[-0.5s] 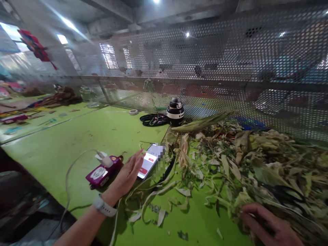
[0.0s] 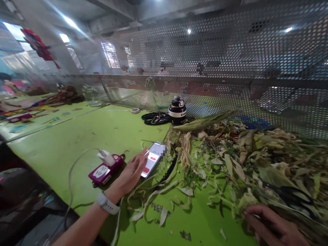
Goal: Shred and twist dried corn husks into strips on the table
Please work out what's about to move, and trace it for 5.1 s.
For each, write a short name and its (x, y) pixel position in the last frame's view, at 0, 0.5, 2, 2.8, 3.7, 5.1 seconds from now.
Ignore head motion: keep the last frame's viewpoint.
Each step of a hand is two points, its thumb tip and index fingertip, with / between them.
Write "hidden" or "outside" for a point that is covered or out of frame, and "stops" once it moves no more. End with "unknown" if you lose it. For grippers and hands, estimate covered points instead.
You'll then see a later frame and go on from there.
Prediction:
thin dried corn husk strip: hidden hidden (249, 209) (247, 206) (245, 213) (255, 222)
left hand: (146, 160)/(147, 149) (139, 155)/(140, 143) (259, 217)/(248, 216) (254, 216)/(238, 197) (249, 227)/(243, 197) (259, 219)/(245, 202)

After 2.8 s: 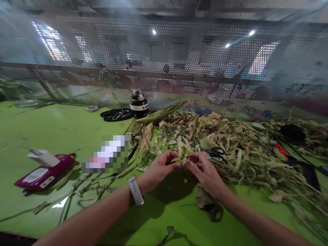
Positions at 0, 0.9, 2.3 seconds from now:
thin dried corn husk strip: (183, 161) (183, 167) (186, 169)
left hand: (184, 165)/(179, 158) (183, 174)/(183, 157) (186, 165)/(183, 160)
right hand: (188, 163)/(187, 161) (188, 167)/(187, 170) (187, 164)/(188, 169)

